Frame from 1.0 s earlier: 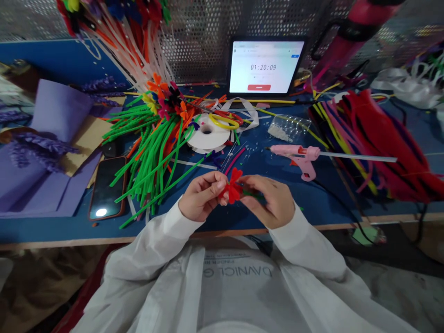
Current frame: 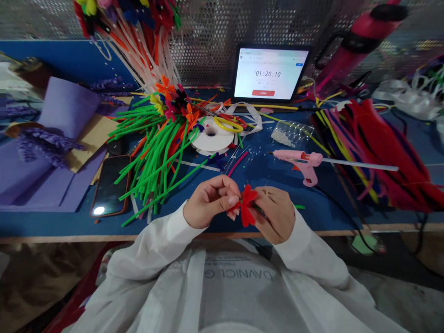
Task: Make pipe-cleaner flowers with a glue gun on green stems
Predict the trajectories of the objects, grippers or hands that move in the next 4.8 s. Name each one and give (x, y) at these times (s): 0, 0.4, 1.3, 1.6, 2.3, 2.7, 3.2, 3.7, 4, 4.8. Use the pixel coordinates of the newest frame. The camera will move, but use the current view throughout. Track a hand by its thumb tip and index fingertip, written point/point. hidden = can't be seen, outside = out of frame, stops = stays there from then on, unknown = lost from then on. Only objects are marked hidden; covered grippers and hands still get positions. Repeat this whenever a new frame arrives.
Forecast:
red pipe-cleaner flower on green stem: (247, 204) (245, 207) (248, 211) (247, 211) (244, 203) (261, 184) (255, 179) (260, 180) (255, 177) (255, 177)
small red pipe-cleaner petal: hidden hidden hidden hidden hidden hidden hidden (240, 147) (231, 156) (234, 168)
pink hot glue gun: (302, 161) (302, 161) (302, 161) (302, 161) (302, 161) (302, 161) (302, 161) (302, 161) (302, 161) (316, 165)
left hand: (239, 198)/(237, 194) (240, 200)/(242, 200) (242, 206)/(243, 208) (242, 204)/(244, 206) (236, 193)/(233, 181) (200, 171)/(192, 169) (234, 148)/(235, 149) (239, 144)/(233, 144) (231, 155)/(225, 148) (232, 165)/(229, 167)
right hand: (248, 207)/(242, 206) (246, 214)/(245, 210) (247, 213)/(240, 215) (248, 206)/(247, 209) (251, 208)/(247, 198) (265, 188)/(264, 185) (258, 181)/(256, 179) (263, 182)/(262, 168) (296, 184)/(296, 180) (296, 171)/(295, 169)

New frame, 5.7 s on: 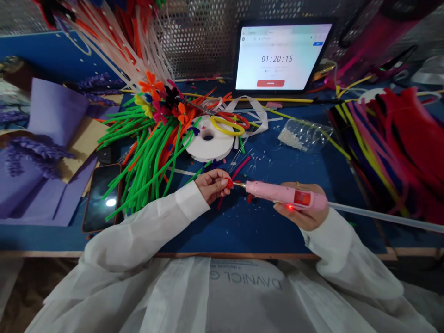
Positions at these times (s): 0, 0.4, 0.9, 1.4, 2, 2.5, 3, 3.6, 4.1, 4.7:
red pipe-cleaner flower on green stem: (250, 199) (250, 199) (250, 199) (250, 199) (250, 199) (250, 199) (250, 199) (250, 199) (250, 199) (269, 199)
pink hot glue gun: (290, 196) (289, 196) (291, 196) (292, 196) (293, 196) (296, 196) (299, 194) (314, 182) (310, 167) (308, 169)
right hand: (274, 204)/(278, 205) (273, 205)/(276, 204) (277, 204)/(274, 200) (278, 204)/(275, 201) (278, 204)/(278, 204) (279, 203)/(283, 204) (282, 201)/(284, 202) (293, 187)/(293, 184) (295, 177)/(297, 169) (271, 202)/(274, 192)

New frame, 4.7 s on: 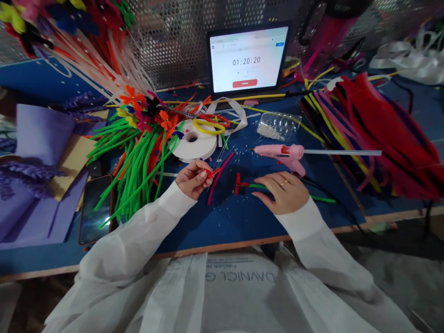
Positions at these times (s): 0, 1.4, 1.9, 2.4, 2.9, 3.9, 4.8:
red pipe-cleaner flower on green stem: (246, 185) (230, 218) (230, 220) (230, 222) stops
small red pipe-cleaner petal: (210, 173) (226, 214) hidden hidden hidden hidden hidden
left hand: (207, 173)/(208, 171) (228, 208)/(232, 213) (230, 211)/(233, 217) (230, 212)/(232, 220) (229, 213)/(232, 221) (230, 215)/(231, 220) (231, 214)/(238, 215)
right hand: (256, 190)/(258, 181) (240, 214)/(242, 209) (239, 215)/(242, 209) (241, 216)/(242, 211) stops

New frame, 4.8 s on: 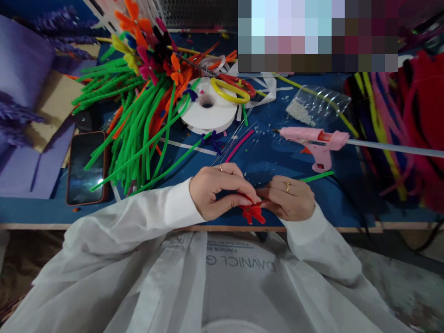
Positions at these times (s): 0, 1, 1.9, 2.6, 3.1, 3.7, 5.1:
red pipe-cleaner flower on green stem: (253, 212) (253, 206) (255, 209) (256, 210) (254, 206) (255, 205) (250, 203)
left hand: (250, 200)/(259, 202) (252, 194)/(253, 194) (252, 200)/(257, 197) (253, 198)/(257, 199) (252, 194)/(251, 194) (253, 192)/(248, 193) (249, 193)/(248, 194)

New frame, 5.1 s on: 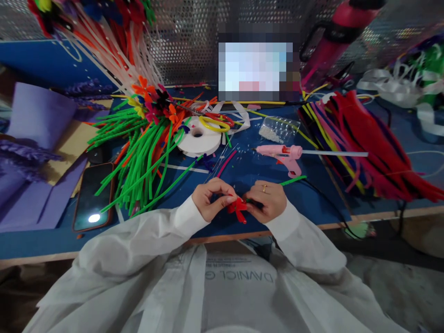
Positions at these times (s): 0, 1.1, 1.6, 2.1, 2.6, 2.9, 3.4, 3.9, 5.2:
red pipe-cleaner flower on green stem: (238, 207) (236, 213) (235, 213) (230, 211) (233, 211) (233, 211) (233, 211) (232, 204) (231, 204)
left hand: (235, 198)/(236, 200) (239, 211)/(235, 203) (238, 211)/(234, 204) (230, 206)/(231, 207) (235, 207)/(232, 208) (235, 207)/(232, 209) (234, 206)/(231, 209) (229, 201)/(234, 193) (230, 198)/(228, 198)
right hand: (244, 207)/(244, 203) (239, 213)/(243, 203) (240, 209)/(247, 203) (233, 209)/(241, 198) (236, 206)/(243, 201) (235, 206)/(242, 200) (235, 207)/(243, 201) (236, 203)/(240, 195) (236, 199)/(233, 199)

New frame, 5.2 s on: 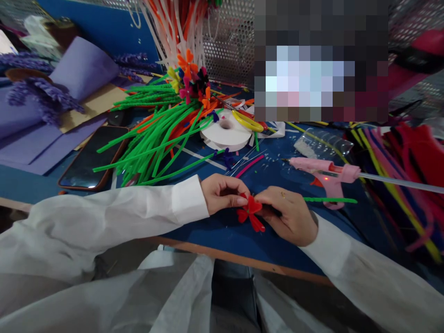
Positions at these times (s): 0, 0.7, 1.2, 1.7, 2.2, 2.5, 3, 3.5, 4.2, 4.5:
red pipe-cleaner flower on green stem: (250, 211) (250, 212) (251, 214) (252, 217) (253, 217) (253, 218) (252, 219) stops
left hand: (255, 202)/(248, 203) (254, 205)/(248, 206) (254, 204)/(248, 207) (254, 206)/(248, 210) (256, 207)/(249, 210) (256, 209)/(249, 212) (255, 209)/(249, 213) (253, 209)/(248, 214) (254, 210)/(251, 216) (254, 211)/(252, 217)
right hand: (260, 207)/(253, 207) (259, 209)/(252, 210) (259, 210)/(254, 206) (259, 212)/(257, 210) (256, 218)/(254, 209) (258, 220)/(256, 214) (257, 219)/(258, 216) (258, 220)/(258, 216) (258, 216)/(254, 211) (262, 210)/(253, 217)

